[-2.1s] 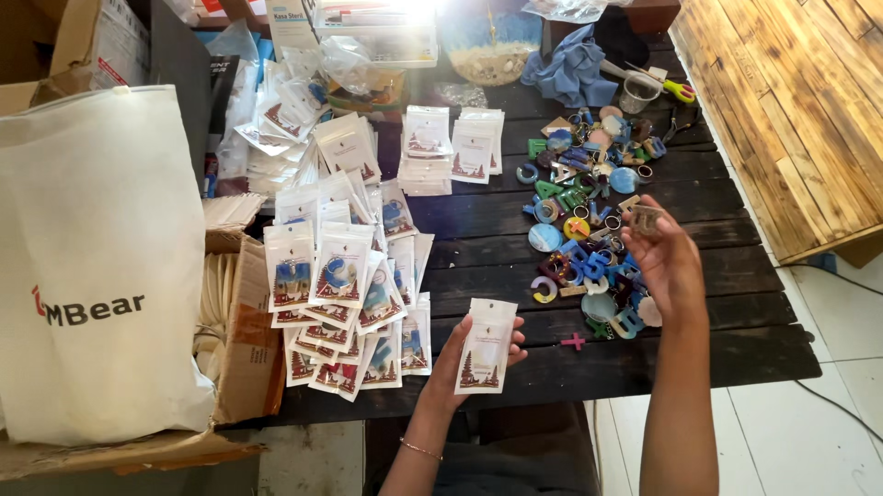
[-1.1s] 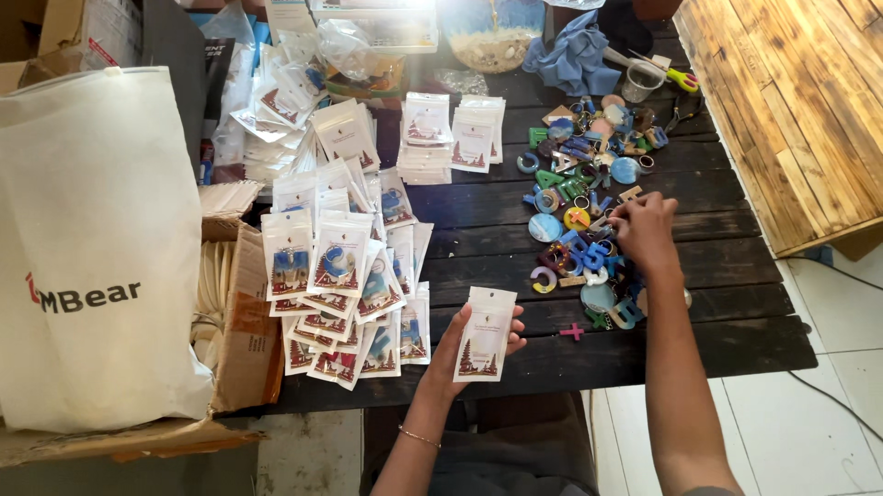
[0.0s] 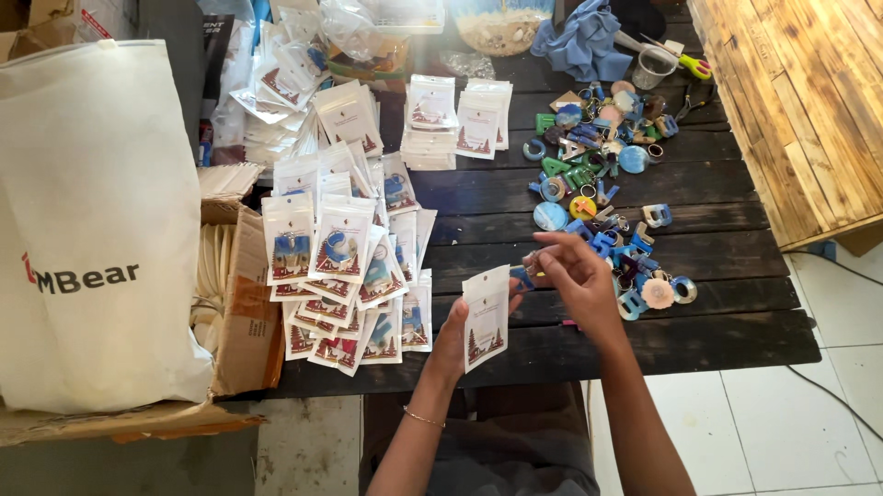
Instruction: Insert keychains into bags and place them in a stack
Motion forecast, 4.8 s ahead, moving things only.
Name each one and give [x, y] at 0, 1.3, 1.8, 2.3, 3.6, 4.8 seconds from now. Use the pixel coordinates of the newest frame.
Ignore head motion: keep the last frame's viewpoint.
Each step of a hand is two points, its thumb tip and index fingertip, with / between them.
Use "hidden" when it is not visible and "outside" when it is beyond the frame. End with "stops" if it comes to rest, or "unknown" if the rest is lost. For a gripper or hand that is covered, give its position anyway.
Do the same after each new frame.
white printed zip pouch: [486, 318] [495, 333] [494, 337] [498, 338] [504, 337] [516, 324]
blue and tan resin letter keychain: [526, 274] [513, 298] [509, 325] [507, 332] stops
left hand: [459, 303]/[505, 275] [482, 318]/[536, 311] [480, 320]/[531, 322] [479, 319]/[534, 323] [486, 311]/[539, 310] [517, 310]/[512, 311]
right hand: [542, 257]/[536, 238] [523, 295]/[522, 283] [532, 311]/[518, 306] [533, 301]/[516, 302] [530, 332]/[519, 321] [530, 317]/[527, 253]

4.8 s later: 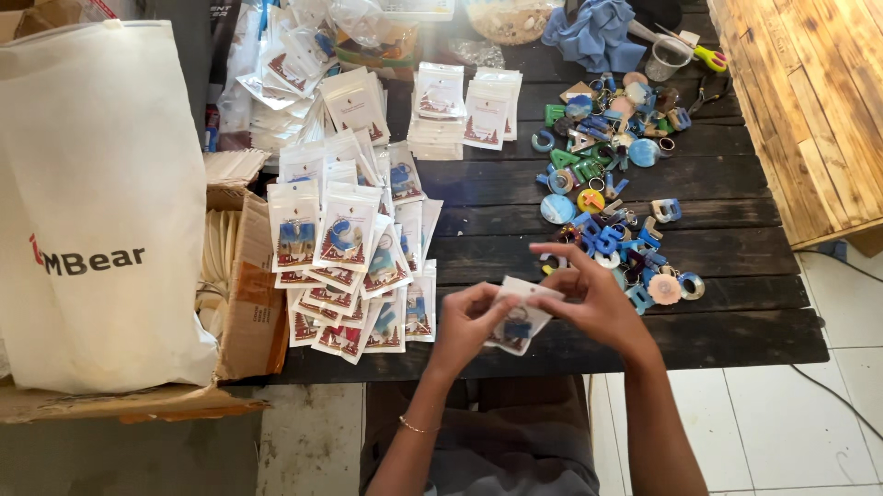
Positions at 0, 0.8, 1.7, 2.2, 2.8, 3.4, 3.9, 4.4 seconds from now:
white printed zip pouch: [520, 316] [307, 181] [290, 303] [314, 359] [307, 333] [313, 328] [303, 322] [304, 321]
blue and tan resin letter keychain: [516, 327] [306, 188] [291, 314] [313, 372] [306, 339] [317, 336] [305, 325] [308, 320]
left hand: [521, 301]/[516, 302] [311, 173]/[292, 156] [314, 291]/[272, 271] [337, 358]/[310, 332] [336, 325]/[307, 313] [344, 358]/[326, 343] [324, 320]/[304, 312] [435, 340]/[443, 334]
right hand: [534, 309]/[532, 244] [519, 312]/[510, 297] [519, 315]/[511, 302] [517, 315]/[508, 307] [515, 316]/[507, 304] [515, 311]/[508, 300] [516, 311]/[506, 299] [518, 247]/[510, 247]

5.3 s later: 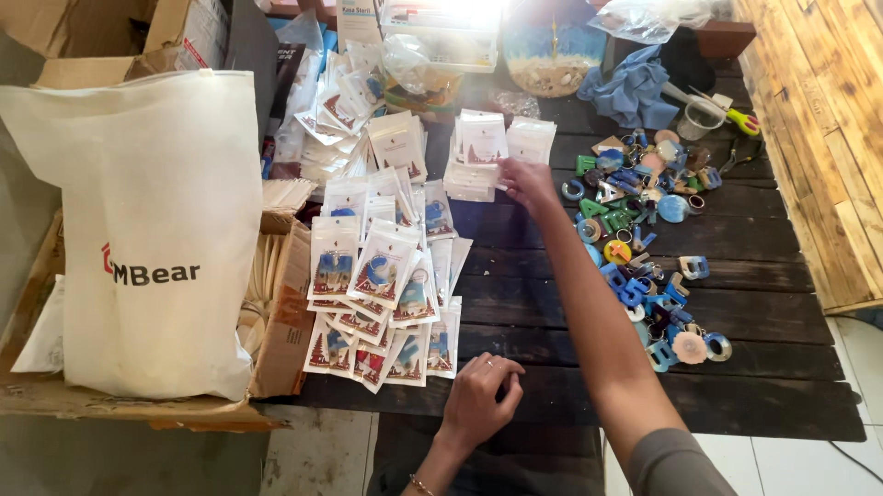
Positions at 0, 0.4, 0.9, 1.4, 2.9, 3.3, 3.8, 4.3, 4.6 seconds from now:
white printed zip pouch: [528, 147] [511, 161] [497, 350] [510, 413] [518, 383] [524, 384] [512, 367] stops
left hand: [512, 376]/[518, 374] [514, 374]/[522, 373] [502, 337]/[513, 336] [523, 392]/[527, 410] [515, 337]/[548, 373] [521, 329]/[561, 361] [500, 318]/[546, 346] stops
right hand: [498, 160]/[500, 165] [539, 188]/[533, 195] [530, 368]/[529, 365] [523, 383]/[531, 377] [541, 370]/[534, 369] [539, 367]/[528, 354] [620, 244]/[626, 236] [642, 243]/[660, 228] [663, 249]/[666, 230]

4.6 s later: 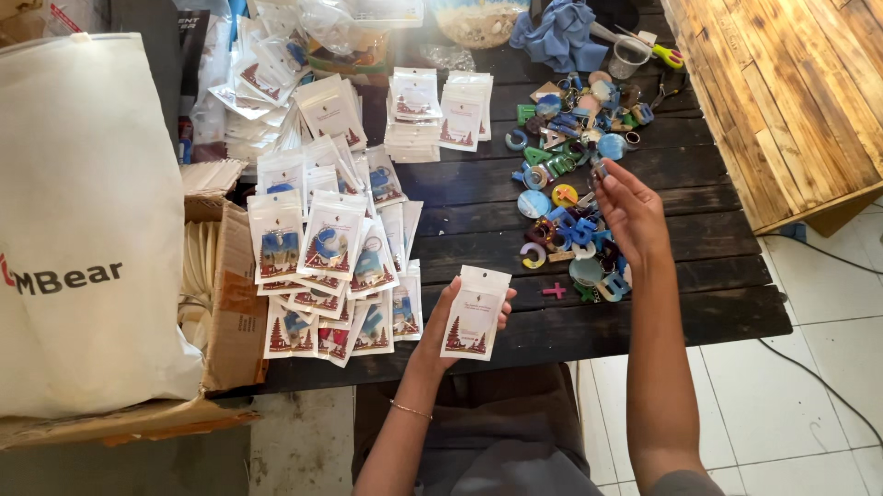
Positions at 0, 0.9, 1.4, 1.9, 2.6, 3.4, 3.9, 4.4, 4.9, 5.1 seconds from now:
white printed zip pouch: [475, 313] [474, 311] [474, 313] [476, 321] [479, 320] [476, 320] [474, 317] [472, 313] [477, 297] [475, 295]
blue V-shaped letter keychain: [600, 171] [538, 230] [499, 257] [491, 294] [489, 308] [485, 309] [481, 309] [480, 305] [482, 294] [479, 292]
left hand: [456, 271]/[508, 291] [453, 269]/[506, 285] [456, 273]/[506, 290] [467, 284]/[512, 301] [467, 284]/[515, 302] [461, 282]/[510, 302] [458, 282]/[505, 294] [463, 279]/[503, 286] [464, 254]/[505, 260] [459, 253]/[501, 258]
right hand: [606, 181]/[607, 163] [528, 240]/[535, 234] [508, 262]/[504, 243] [497, 287]/[487, 275] [501, 264]/[479, 259] [495, 287]/[491, 277] [497, 287]/[488, 283] [497, 292]/[487, 282] [498, 288]/[493, 279] [490, 285]/[484, 268]

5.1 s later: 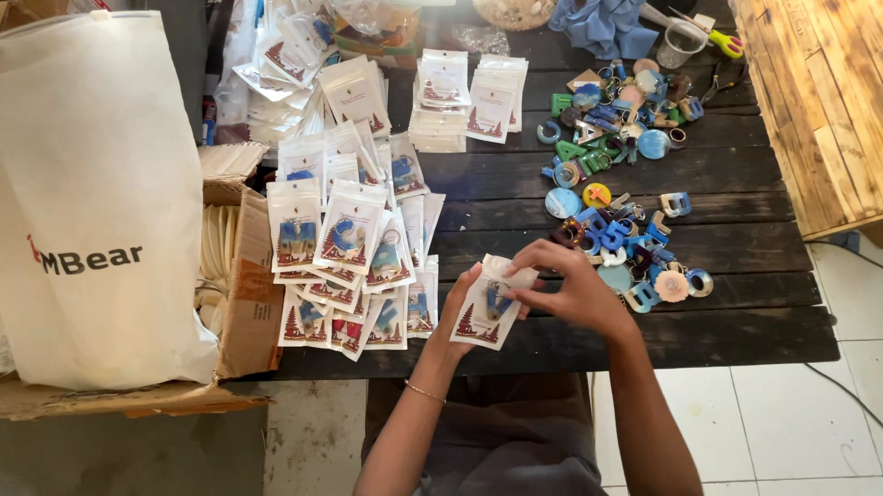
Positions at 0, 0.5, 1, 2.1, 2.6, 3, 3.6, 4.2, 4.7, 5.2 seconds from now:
white printed zip pouch: [493, 302] [491, 291] [489, 289] [505, 283] [501, 276] [507, 269] [511, 273] [509, 276] stops
blue V-shaped letter keychain: [497, 300] [499, 289] [495, 287] [508, 281] [501, 277] [506, 268] [511, 272] [509, 275] stops
left hand: [478, 256]/[523, 263] [486, 250]/[522, 258] [478, 246]/[509, 263] [508, 261]/[505, 259] [496, 247]/[497, 251] [526, 274]/[513, 252] [521, 290]/[512, 263] [520, 296]/[512, 270] stops
right hand: [508, 294]/[504, 276] [517, 283]/[508, 272] [505, 284]/[504, 276] [514, 271]/[514, 232] [519, 257]/[521, 233] [527, 253]/[530, 243] [520, 265]/[520, 254] [516, 275]/[515, 271] [526, 260]/[523, 253] [528, 279]/[523, 274]

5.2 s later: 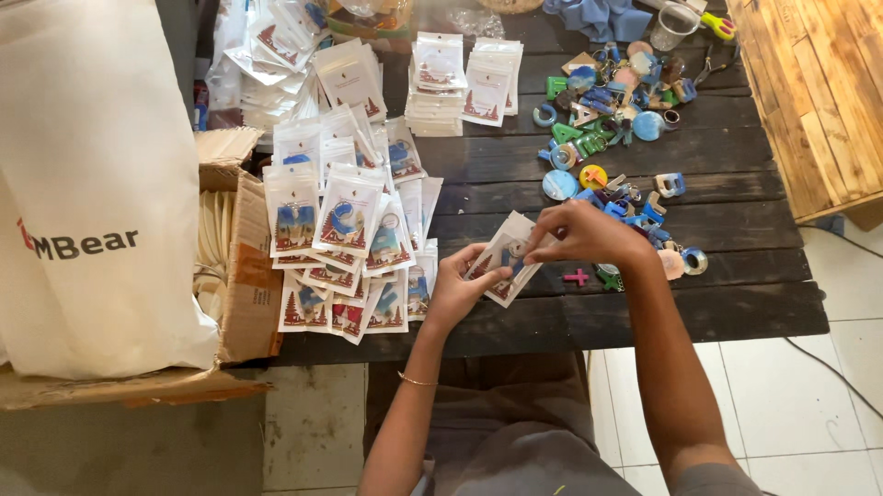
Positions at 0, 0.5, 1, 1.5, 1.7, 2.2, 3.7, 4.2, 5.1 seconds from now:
white printed zip pouch: [506, 259] [505, 260] [504, 251] [504, 259] [499, 252] [499, 252] [395, 292] stops
blue V-shaped letter keychain: [508, 259] [507, 261] [505, 260] [504, 266] [499, 262] [500, 263] [396, 300] [386, 299] hidden
white printed zip pouch: [439, 61] [439, 61] [439, 61] [439, 61] [439, 61] [439, 61] [439, 61] [439, 61] [450, 78]
left hand: [515, 272]/[504, 247] [513, 273]/[503, 246] [514, 256]/[498, 241] [494, 230]/[492, 232] [481, 226]/[481, 229] [482, 227]/[480, 230] [384, 271]/[382, 273] [396, 271]/[397, 266] [459, 106]/[457, 98]
right hand: [526, 258]/[521, 253] [519, 257]/[515, 261] [516, 236]/[516, 197] [497, 240]/[501, 236] [509, 236]/[515, 232] [523, 230]/[528, 224] [405, 292]/[423, 272] [464, 268]/[466, 265] [509, 257]/[508, 256]

